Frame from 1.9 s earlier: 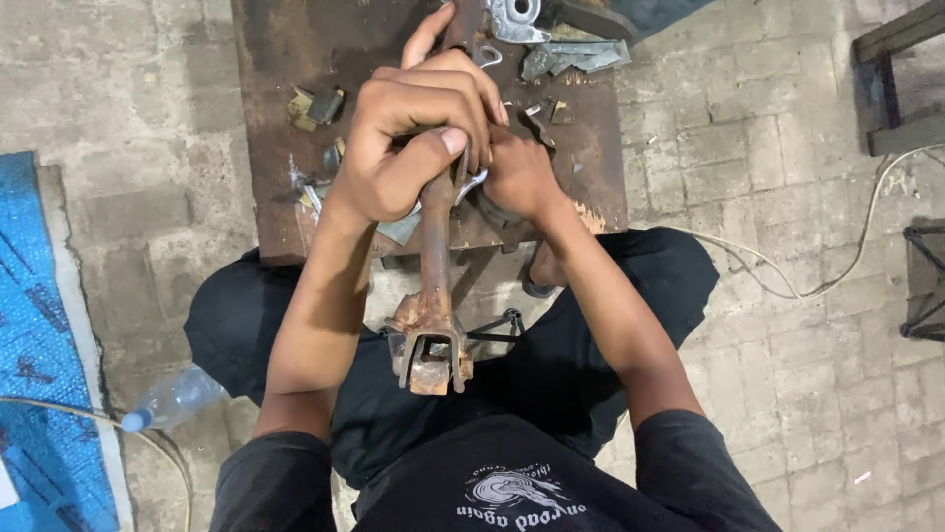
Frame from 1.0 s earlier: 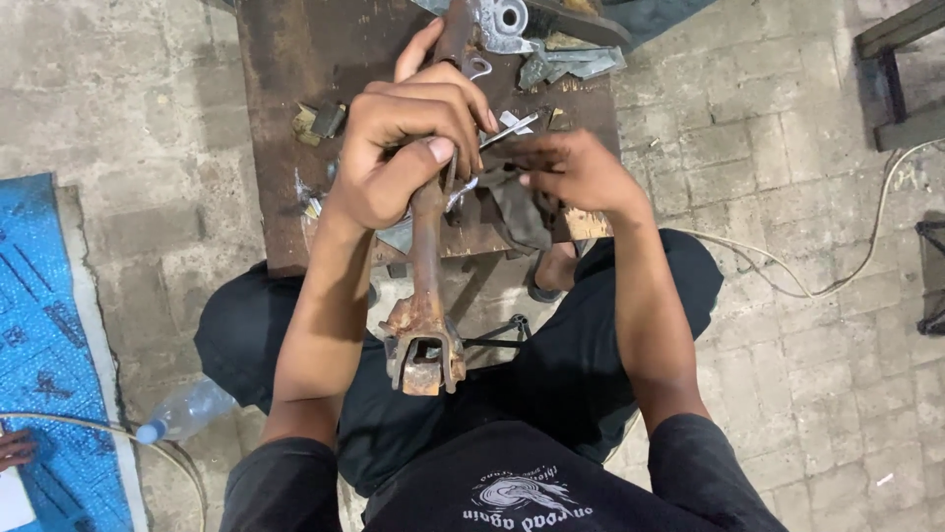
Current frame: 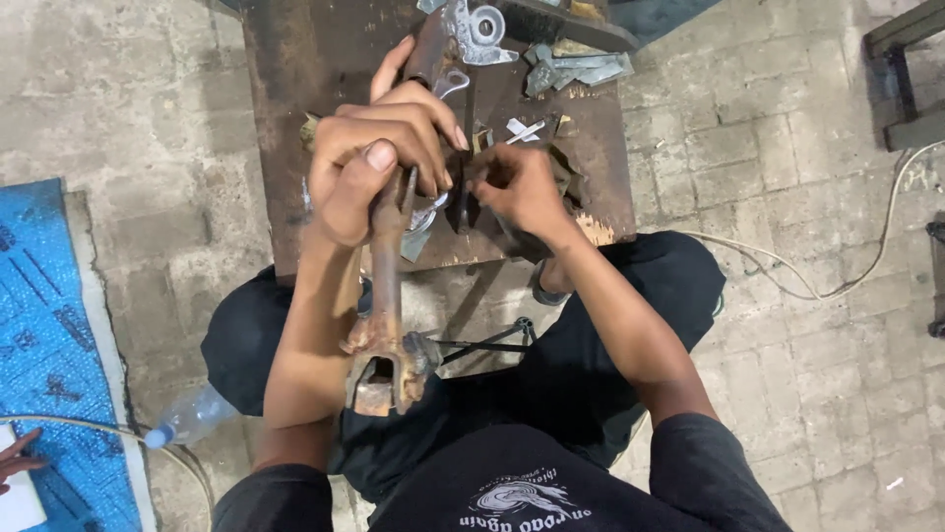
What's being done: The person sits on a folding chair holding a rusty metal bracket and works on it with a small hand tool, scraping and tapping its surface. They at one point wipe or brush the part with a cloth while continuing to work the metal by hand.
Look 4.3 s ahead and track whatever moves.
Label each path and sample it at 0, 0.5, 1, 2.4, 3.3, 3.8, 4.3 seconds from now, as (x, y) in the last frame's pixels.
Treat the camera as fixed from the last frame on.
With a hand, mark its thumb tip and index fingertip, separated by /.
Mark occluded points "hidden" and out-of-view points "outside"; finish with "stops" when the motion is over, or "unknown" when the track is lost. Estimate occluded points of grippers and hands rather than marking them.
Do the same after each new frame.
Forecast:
dark grey cloth: (543, 199) (543, 199) (543, 199) (543, 199) (543, 199) (498, 215) (495, 223)
left hand: (390, 144)/(424, 198) (405, 154)/(424, 200) (410, 159)/(425, 202) (413, 157)/(428, 204) stops
right hand: (478, 189)/(473, 174) (473, 194)/(474, 194) (467, 186)/(466, 188) (467, 181)/(465, 189) (478, 200)/(467, 183) (482, 179)/(475, 163) (477, 204)/(461, 184)

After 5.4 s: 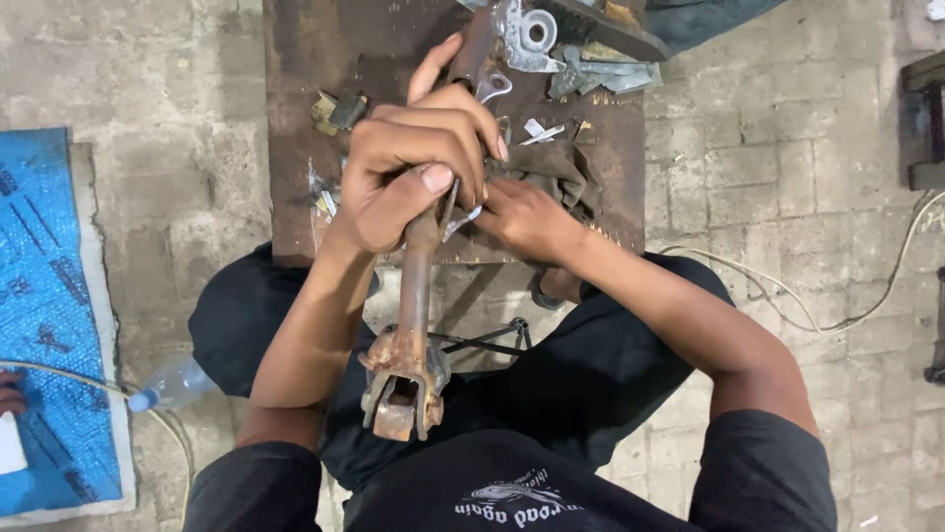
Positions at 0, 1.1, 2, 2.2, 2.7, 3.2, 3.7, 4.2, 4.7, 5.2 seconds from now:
rusty metal bracket with forked shaft: (425, 222) (444, 220) (450, 226) (449, 224) (449, 222) (449, 222) (450, 221) (452, 227) (446, 225) (439, 219)
left hand: (449, 169)/(459, 210) (459, 186)/(493, 208) (466, 188)/(495, 212) (463, 183)/(495, 211) (465, 182)/(491, 210) (465, 182)/(490, 209) (466, 184)/(492, 211) (471, 181)/(495, 215) (464, 178)/(488, 212) (456, 174)/(481, 211)
right hand: (484, 225)/(477, 213) (476, 194)/(457, 175) (479, 186)/(453, 158) (482, 194)/(455, 167) (497, 195)/(467, 171) (483, 185)/(456, 149) (503, 195)/(472, 166) (482, 183)/(462, 153) (502, 192)/(463, 156) (498, 200)/(476, 179)

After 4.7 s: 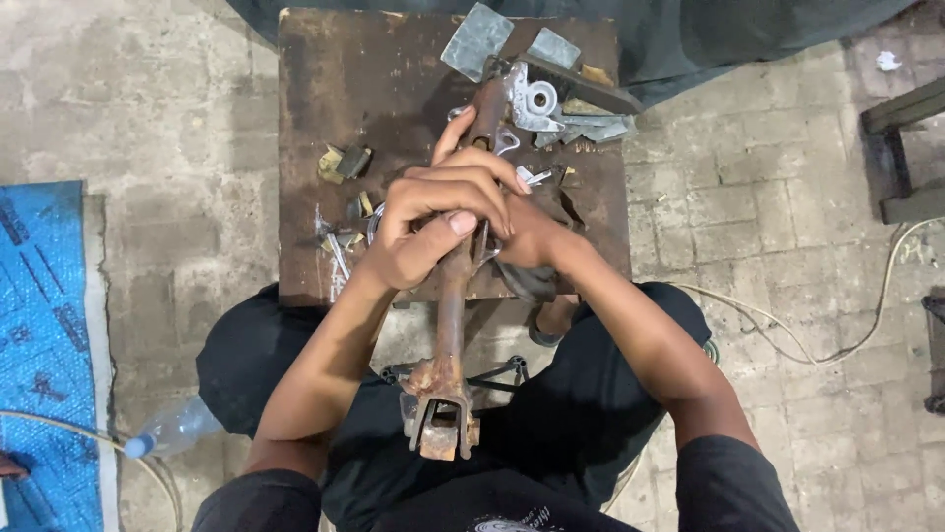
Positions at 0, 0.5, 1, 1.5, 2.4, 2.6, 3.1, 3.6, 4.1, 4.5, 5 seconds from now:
rusty metal bracket with forked shaft: (458, 257) (452, 253) (458, 254) (458, 252) (455, 260) (456, 257) (456, 252) (457, 251) (450, 230) stops
left hand: (474, 215)/(494, 245) (468, 212)/(488, 245) (473, 213)/(494, 241) (474, 211)/(491, 242) (474, 220)/(492, 249) (473, 216)/(491, 245) (476, 212)/(491, 240) (474, 210)/(492, 241) (467, 189)/(484, 229) stops
right hand: (499, 228)/(462, 196) (495, 236)/(474, 216) (506, 248)/(466, 208) (498, 248)/(465, 210) (512, 250)/(493, 240) (514, 248)/(482, 231) (514, 240)/(494, 230) (503, 233)/(487, 221) (514, 235)/(514, 231) (503, 245)/(471, 214) (498, 233)/(495, 228)

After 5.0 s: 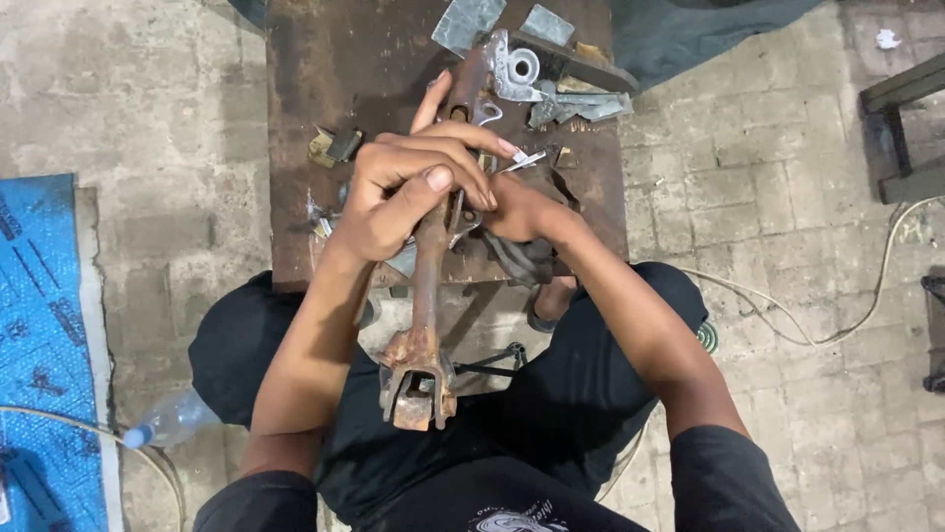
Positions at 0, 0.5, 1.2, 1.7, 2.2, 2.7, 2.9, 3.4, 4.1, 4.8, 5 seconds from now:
rusty metal bracket with forked shaft: (434, 217) (429, 224) (429, 231) (427, 235) (431, 239) (428, 238) (431, 235) (432, 236) (430, 239) (430, 235) (434, 233)
left hand: (453, 169)/(473, 215) (448, 174)/(468, 215) (453, 180)/(464, 225) (451, 187)/(465, 226) (455, 195)/(470, 234) (449, 193)/(464, 234) (456, 188)/(470, 229) stops
right hand: (492, 222)/(488, 217) (499, 216)/(484, 211) (482, 231)/(494, 229) (474, 233)/(483, 233) (468, 238)/(477, 227) (484, 240)/(483, 238) (472, 233)/(474, 219) (476, 226)/(471, 222) (480, 233)/(482, 229) (491, 243)/(491, 236) (486, 229)/(486, 227)

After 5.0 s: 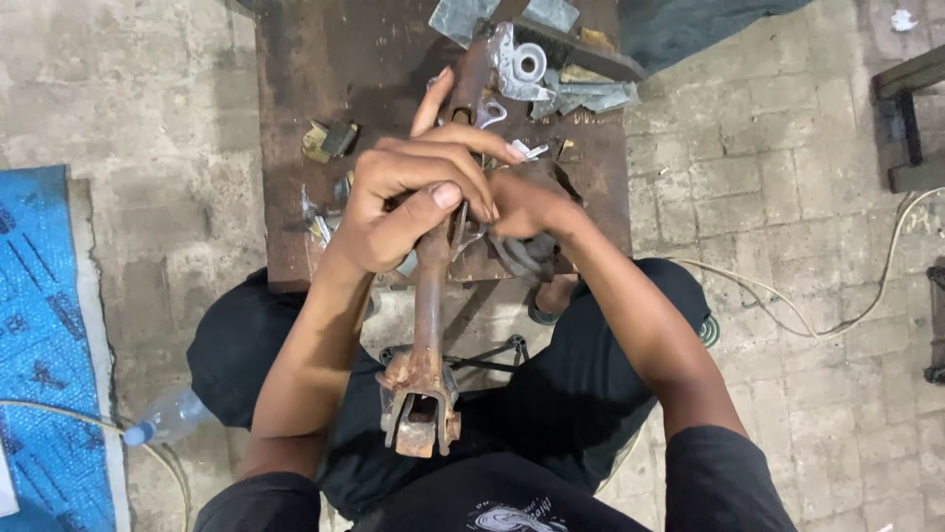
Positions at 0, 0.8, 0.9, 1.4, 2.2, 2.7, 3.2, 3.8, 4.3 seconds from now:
rusty metal bracket with forked shaft: (437, 232) (439, 231) (437, 232) (437, 233) (437, 231) (429, 232) (413, 225) (415, 226) (425, 228)
left hand: (462, 186)/(475, 227) (464, 183)/(478, 225) (464, 188)/(475, 227) (461, 188)/(478, 226) (465, 183)/(472, 227) (454, 184)/(466, 226) (444, 179)/(454, 220) (442, 178)/(452, 222) (451, 179)/(460, 221)
right hand: (490, 220)/(490, 219) (490, 209)/(484, 207) (502, 237)/(498, 235) (497, 214)/(489, 215) (491, 207)/(480, 199) (495, 223)/(494, 219) (482, 221)/(476, 228) (485, 207)/(476, 212) (487, 204)/(481, 212)

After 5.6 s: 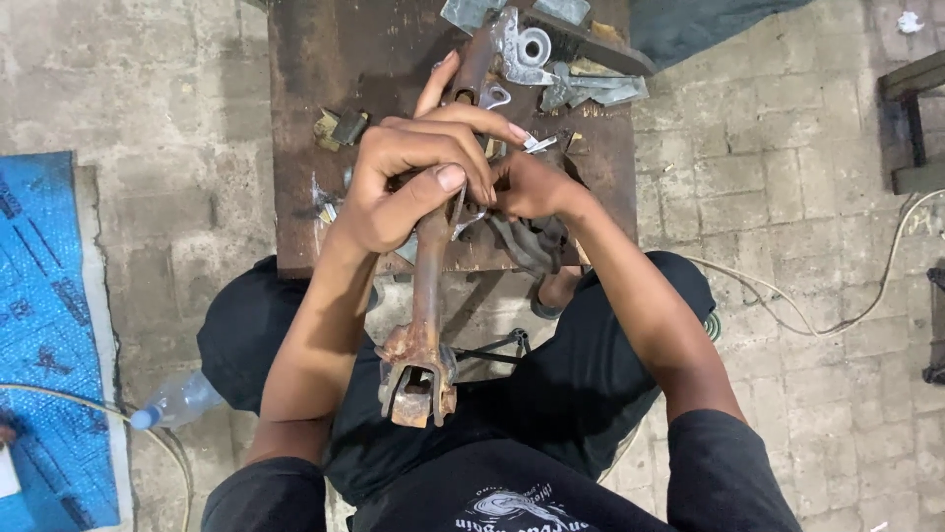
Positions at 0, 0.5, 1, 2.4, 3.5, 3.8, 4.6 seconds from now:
right hand: (502, 207)/(503, 213) (496, 213)/(492, 220) (496, 217)/(492, 225) (496, 227)/(497, 231) (494, 221)/(497, 225) stops

